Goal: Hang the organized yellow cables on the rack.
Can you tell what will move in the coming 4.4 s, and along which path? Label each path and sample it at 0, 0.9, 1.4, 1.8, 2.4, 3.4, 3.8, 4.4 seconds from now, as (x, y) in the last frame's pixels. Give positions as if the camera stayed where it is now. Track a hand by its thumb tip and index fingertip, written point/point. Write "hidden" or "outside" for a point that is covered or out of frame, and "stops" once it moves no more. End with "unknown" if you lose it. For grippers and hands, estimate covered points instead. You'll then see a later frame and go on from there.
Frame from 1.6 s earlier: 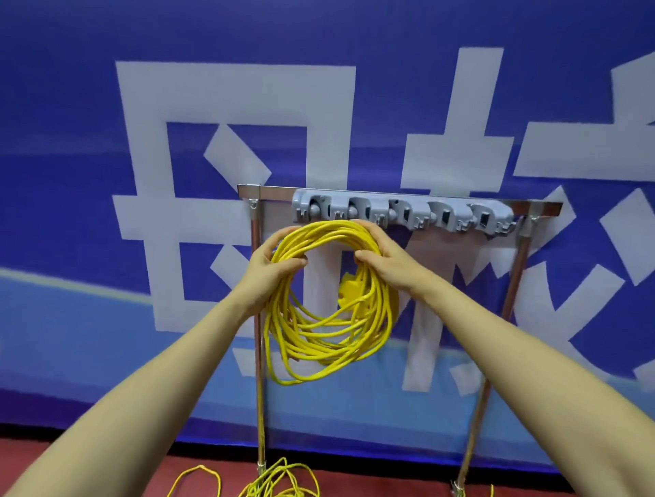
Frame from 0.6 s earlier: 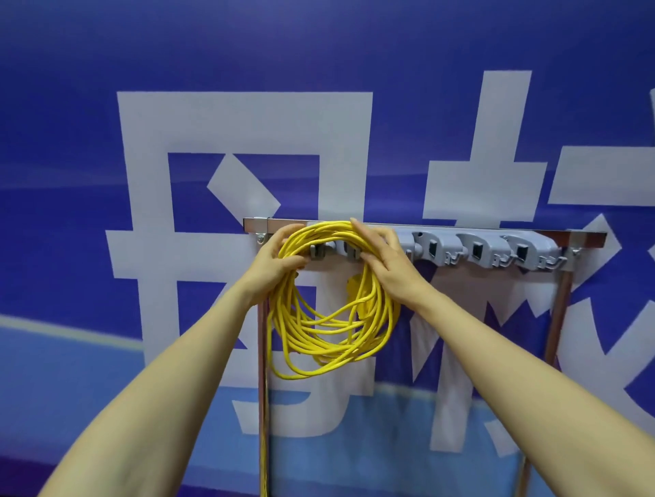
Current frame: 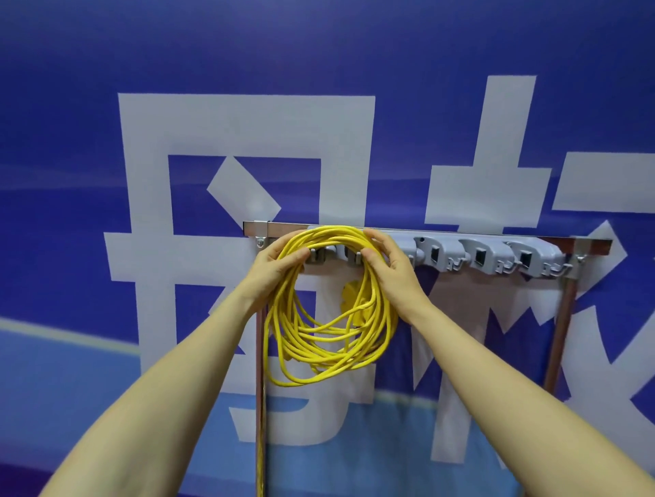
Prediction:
coiled yellow extension cable: (331, 305) (332, 289) (326, 292) (305, 308) (304, 319) stops
left hand: (307, 249)/(310, 232) (307, 231)/(308, 218) (295, 228)/(299, 221) (276, 239)/(278, 231) (281, 254)/(281, 245) (298, 244)/(299, 235) (300, 253)/(296, 241) (283, 267)/(270, 243)
right hand: (365, 247)/(362, 227) (374, 254)/(368, 204) (363, 253)/(349, 213) (330, 264)/(325, 228) (333, 249)/(332, 231) (333, 249)/(327, 236) (327, 262)/(329, 242) (344, 274)/(344, 260)

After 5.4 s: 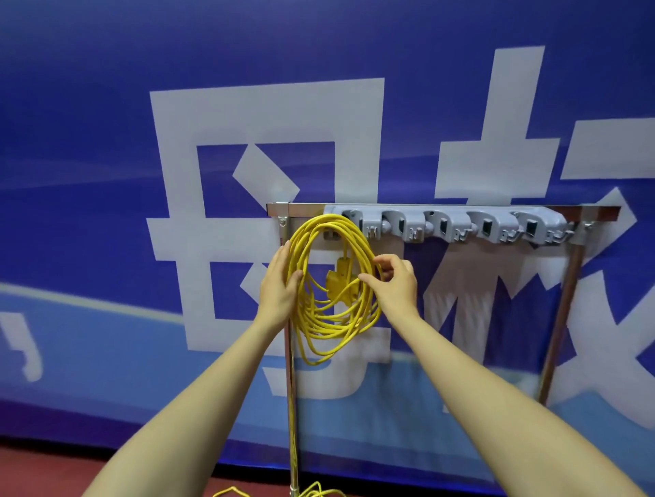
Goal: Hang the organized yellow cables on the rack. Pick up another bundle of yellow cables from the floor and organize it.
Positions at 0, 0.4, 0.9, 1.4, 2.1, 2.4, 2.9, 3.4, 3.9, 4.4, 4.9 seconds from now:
left hand: (299, 269)/(286, 240) (324, 355)/(318, 328) outside outside outside outside outside outside outside outside outside
right hand: (361, 273)/(373, 260) (388, 353)/(398, 329) outside outside outside outside outside outside outside outside outside

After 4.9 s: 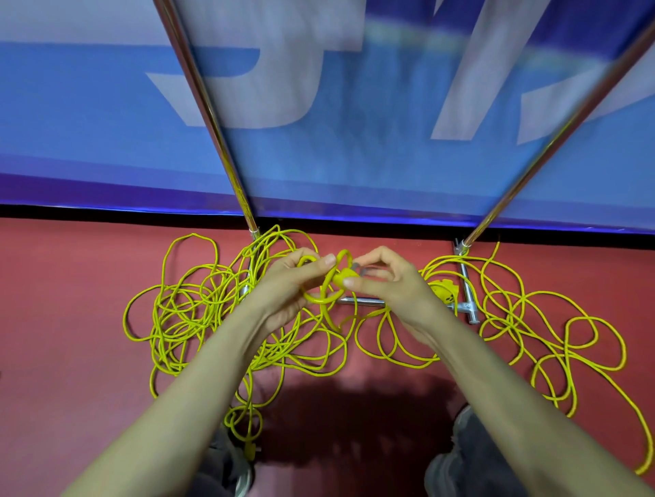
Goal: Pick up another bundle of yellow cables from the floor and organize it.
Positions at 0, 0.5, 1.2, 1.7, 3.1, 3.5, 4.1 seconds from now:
loose yellow extension cable: (445, 305) (439, 303) (436, 306) (434, 304) (452, 321) (447, 313) (436, 304)
left hand: (335, 262)/(325, 265) (324, 244)/(321, 254) (319, 245)/(328, 245) (308, 228)/(322, 231) (363, 306)/(360, 306) (341, 258)/(348, 255) (320, 256)/(322, 244)
right hand: (343, 282)/(355, 266) (359, 257)/(346, 246) (382, 263)/(379, 241) (346, 295)/(350, 291) (384, 302)/(386, 294) (391, 285)/(396, 286) (438, 264)/(440, 269)

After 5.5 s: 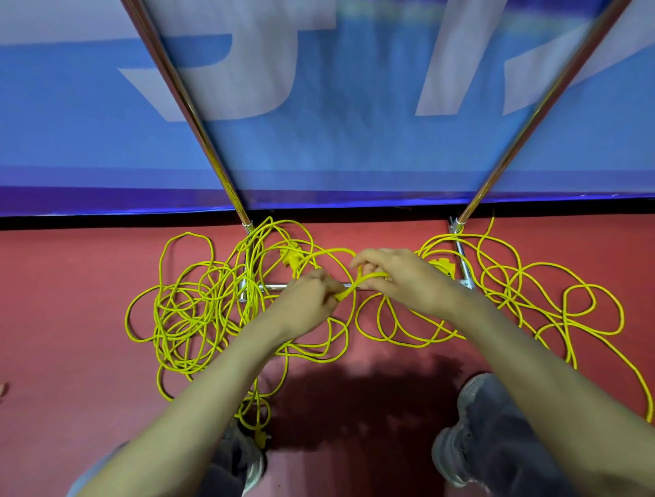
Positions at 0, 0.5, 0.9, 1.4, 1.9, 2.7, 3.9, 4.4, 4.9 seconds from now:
loose yellow extension cable: (440, 289) (439, 285) (437, 285) (433, 287) (427, 287) (426, 285) (429, 285) (425, 285) (422, 285)
left hand: (332, 299)/(344, 291) (351, 282)/(350, 270) (331, 247)/(331, 245) (336, 286)/(337, 265) (328, 248)/(329, 245) (323, 247)/(317, 241) (327, 257)/(329, 255) unknown
right hand: (359, 283)/(350, 267) (361, 268)/(364, 276) (373, 274)/(377, 254) (376, 252)/(367, 246) (389, 264)/(394, 263) (388, 259)/(392, 258) (382, 233)/(368, 228) unknown

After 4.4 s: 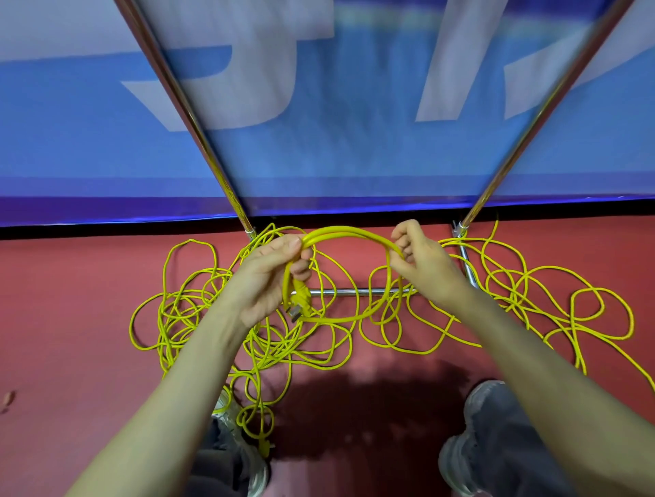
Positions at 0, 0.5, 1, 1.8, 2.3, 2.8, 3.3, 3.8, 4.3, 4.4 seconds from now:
loose yellow extension cable: (428, 293) (424, 293) (430, 290) (435, 295) (428, 284) (419, 276) (432, 285) (419, 283) (426, 295) (428, 295)

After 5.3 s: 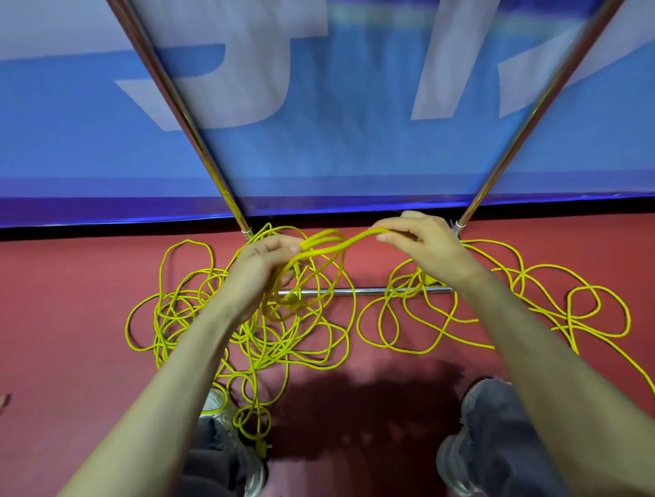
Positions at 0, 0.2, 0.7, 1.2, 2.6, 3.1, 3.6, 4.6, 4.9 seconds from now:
left hand: (298, 251)/(305, 252) (318, 250)/(317, 259) (330, 261)/(333, 259) (315, 249)/(321, 275) (307, 263)/(316, 255) unknown
right hand: (379, 236)/(369, 229) (375, 234)/(365, 226) (372, 230)/(367, 226) (366, 238)/(364, 240) (377, 226)/(374, 229) (403, 264)/(405, 265) (405, 266)/(409, 266) (318, 277)/(351, 269) (360, 253)/(373, 252)

